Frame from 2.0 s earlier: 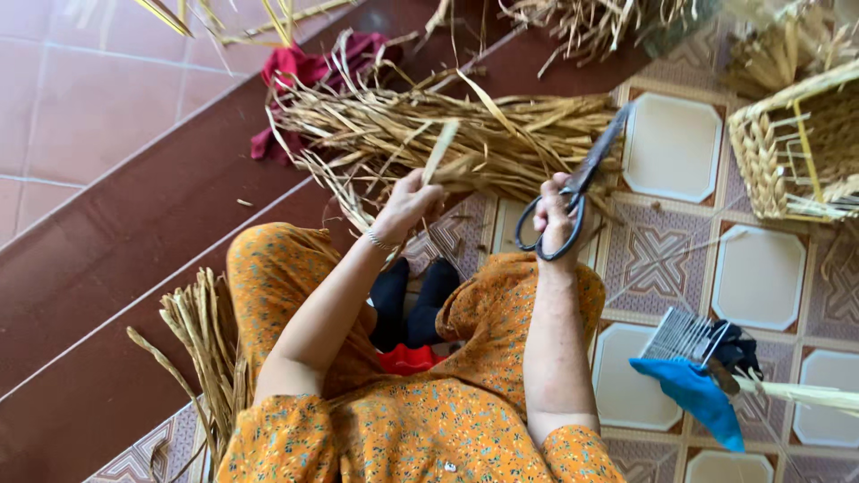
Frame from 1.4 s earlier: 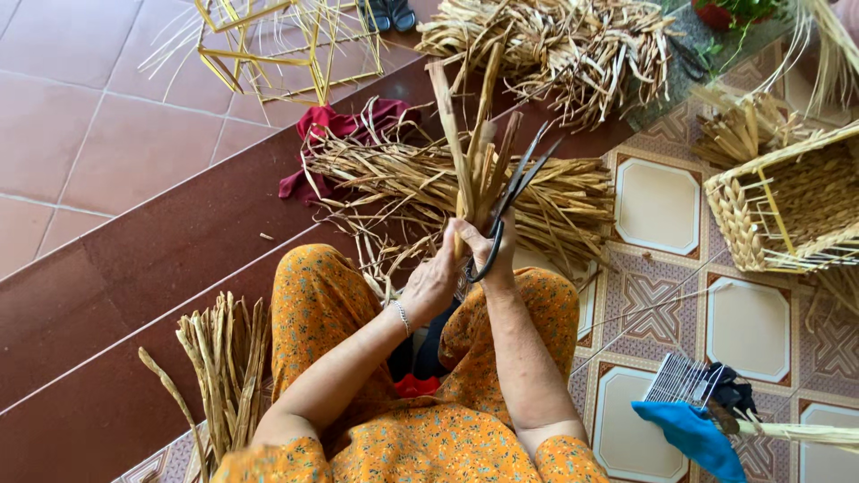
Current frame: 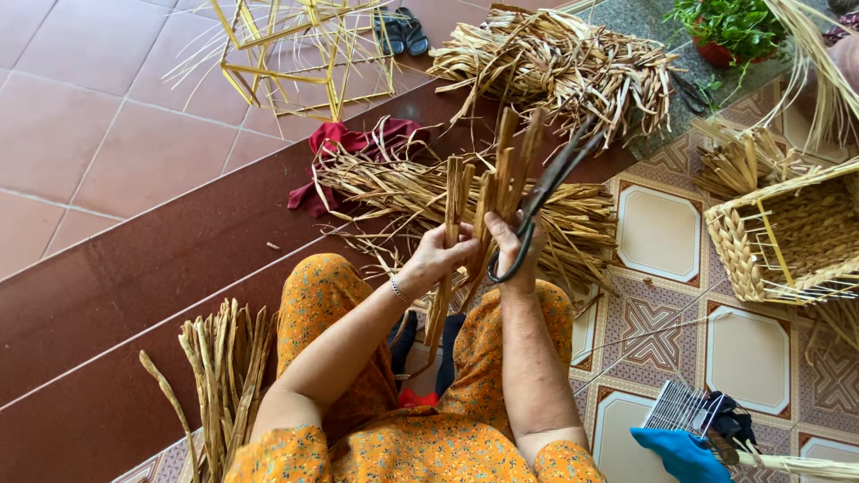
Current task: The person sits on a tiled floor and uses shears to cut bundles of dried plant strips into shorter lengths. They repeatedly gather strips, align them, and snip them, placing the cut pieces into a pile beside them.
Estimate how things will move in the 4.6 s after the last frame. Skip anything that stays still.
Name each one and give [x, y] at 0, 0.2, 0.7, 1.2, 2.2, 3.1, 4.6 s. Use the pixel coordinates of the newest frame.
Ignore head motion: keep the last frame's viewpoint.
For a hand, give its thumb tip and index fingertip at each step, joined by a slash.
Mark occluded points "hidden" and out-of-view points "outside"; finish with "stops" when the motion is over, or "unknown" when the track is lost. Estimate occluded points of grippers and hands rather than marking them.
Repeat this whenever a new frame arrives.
black metal shears: [533, 208] [523, 213] [513, 215] [512, 213] [485, 222] [474, 221] [471, 224]
bundle of dried plant strips: [476, 215] [468, 212] [459, 211] [468, 222] [426, 208] [413, 213] [411, 213]
left hand: [475, 241]/[476, 237] [458, 220]/[461, 220] [458, 213]/[464, 219] [476, 237]/[481, 226] [437, 200]/[443, 205] [434, 207]/[435, 208] [417, 193]/[420, 194]
right hand: [491, 216]/[504, 202] [482, 221]/[496, 214] [482, 227]/[486, 220] [482, 224]/[487, 219] [468, 233]/[472, 217] [475, 242]/[463, 218] [470, 247]/[461, 221]

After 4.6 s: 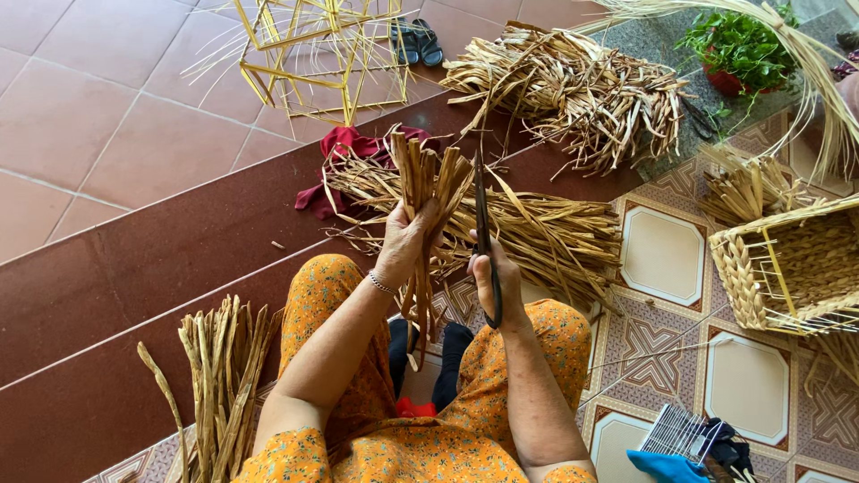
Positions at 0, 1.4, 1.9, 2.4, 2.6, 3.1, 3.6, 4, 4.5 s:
left hand: [431, 202]/[434, 203] [436, 205]/[445, 208] [439, 206]/[445, 210] [439, 206]/[446, 206] [439, 204]/[439, 197] [438, 204]/[440, 197] [447, 210]/[447, 200] [444, 208]/[448, 197] [440, 204]/[445, 201]

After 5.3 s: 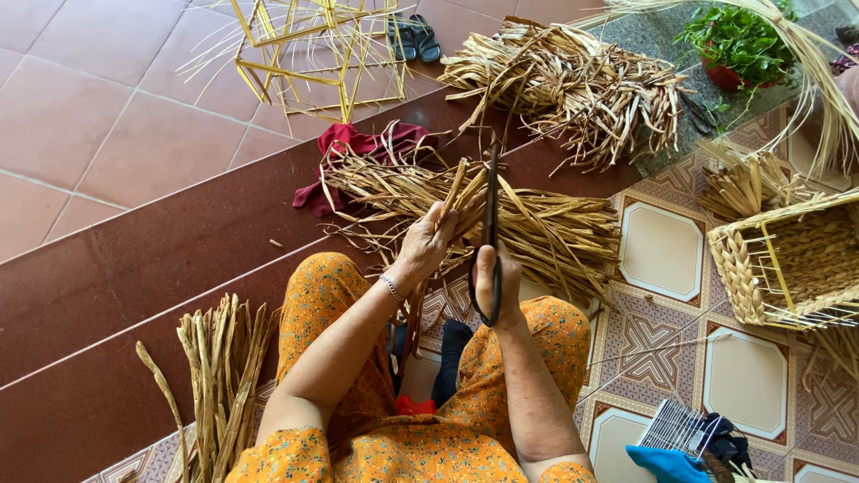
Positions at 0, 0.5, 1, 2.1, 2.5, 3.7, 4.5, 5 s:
black metal shears: [490, 232] [482, 242] [501, 261] [522, 287] [503, 304] [518, 305] stops
bundle of dried plant strips: [447, 221] [438, 225] [452, 243] [494, 211] [530, 190] [422, 176] [484, 278] [481, 234]
left hand: [455, 213]/[457, 212] [461, 221]/[445, 208] [469, 236]/[468, 236] [517, 205]/[514, 205] [557, 166]/[543, 187] [243, 38]/[268, 42] [508, 300]/[517, 242] [476, 243]/[483, 254]
right hand: [488, 252]/[474, 246] [478, 263]/[479, 236] [494, 273]/[491, 255] [509, 298]/[530, 292] [495, 324]/[516, 308] [526, 285]/[528, 284] [519, 284]/[515, 268] [524, 309]/[538, 307]

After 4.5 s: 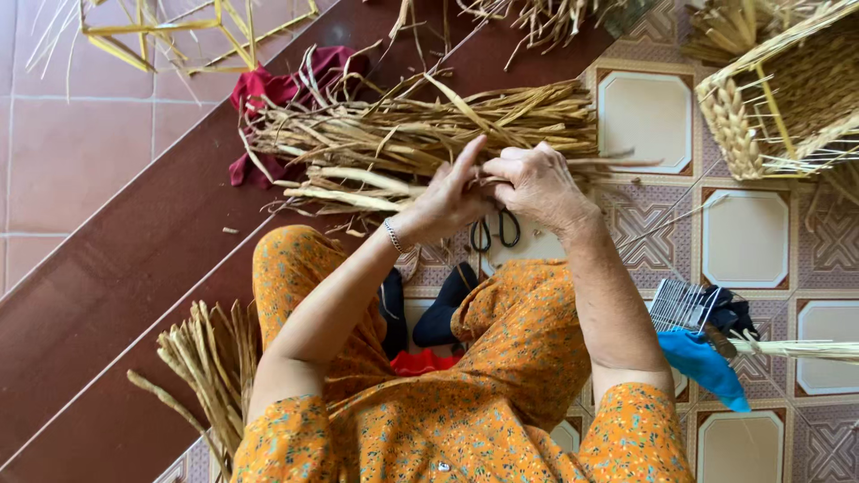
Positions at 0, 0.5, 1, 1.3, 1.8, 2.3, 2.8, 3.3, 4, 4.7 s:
black metal shears: [494, 223] [494, 223] [494, 207] [516, 202] [518, 194] [540, 189] [539, 174] [492, 197] [509, 188] [460, 216]
bundle of dried plant strips: [450, 190] [433, 143] [425, 141] [430, 136] [435, 146] [422, 146] [416, 155] [397, 147] [395, 145] [365, 151]
left hand: [483, 207]/[477, 137] [431, 151]/[444, 161] [414, 140]/[432, 159] [419, 138]/[435, 154] [422, 157]/[435, 167] [404, 164]/[420, 167] [407, 174]/[410, 160] [391, 169]/[396, 160] [383, 167]/[388, 168] [361, 159]/[363, 171]
right hand: [489, 187]/[480, 170] [513, 202]/[528, 195] [488, 243]/[500, 225] [505, 200]/[508, 200] [497, 212]/[506, 178] [524, 209]/[516, 175] [527, 184]/[518, 163] [497, 219]/[487, 177] [499, 204]/[490, 177] [479, 228]/[459, 193]

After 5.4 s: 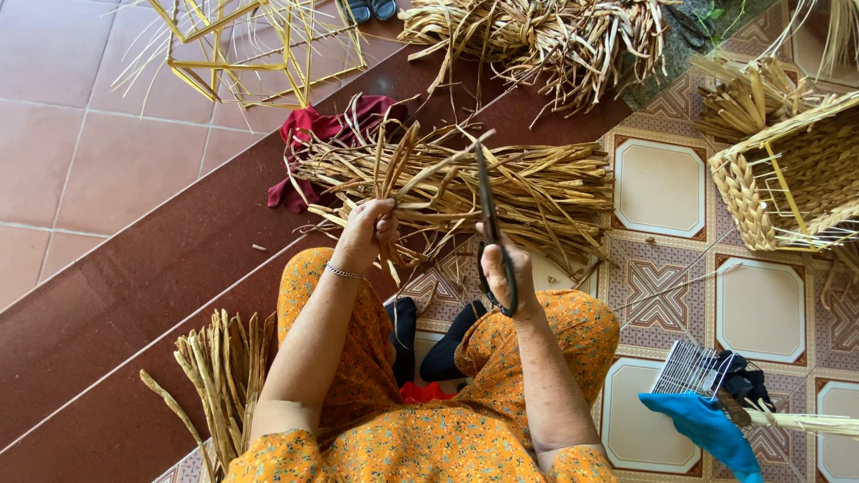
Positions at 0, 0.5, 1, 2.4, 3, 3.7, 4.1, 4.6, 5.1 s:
black metal shears: [491, 231] [477, 246] [477, 230] [518, 209] [502, 206] [511, 207] [531, 264] [488, 321] [489, 311]
bundle of dried plant strips: [389, 195] [358, 190] [361, 198] outside [231, 434] hidden hidden hidden hidden
left hand: [389, 201]/[388, 212] [348, 183]/[355, 200] [357, 193]/[362, 203] outside outside outside unknown
right hand: [489, 253]/[480, 226] [496, 262]/[466, 243] [492, 240]/[464, 226] [526, 198]/[510, 211] [502, 197]/[495, 208] [500, 225]/[516, 205] [516, 271]/[532, 265] [501, 328]/[493, 308] [498, 310]/[496, 289]

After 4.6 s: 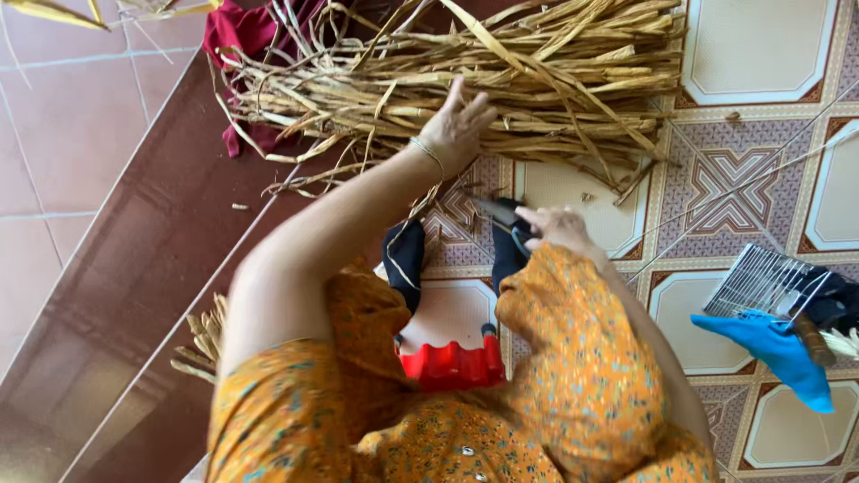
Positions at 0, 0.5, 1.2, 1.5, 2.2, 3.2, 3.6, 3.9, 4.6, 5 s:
black metal shears: [510, 221] [507, 225] [499, 215] stops
small bunch of dried plant strips: hidden hidden [567, 205] [541, 207] [577, 113] [577, 158] [582, 133] [587, 113] [577, 176] [507, 133]
left hand: [466, 158]/[473, 139] [457, 96]/[465, 96] [509, 105]/[534, 70] [519, 86]/[532, 66] [526, 162]/[530, 138] [521, 199]/[527, 184] [551, 134]/[555, 124] [589, 118]/[586, 114] [567, 203]/[564, 207] [524, 138]/[527, 135]
right hand: [525, 231]/[515, 207] [516, 232]/[515, 195] [611, 157]/[599, 159] [593, 155]/[570, 155] [645, 70]/[628, 48] [655, 110]/[630, 101] [627, 125]/[613, 115] [598, 137]/[575, 131] [567, 181]/[543, 142] [508, 204]/[520, 190]

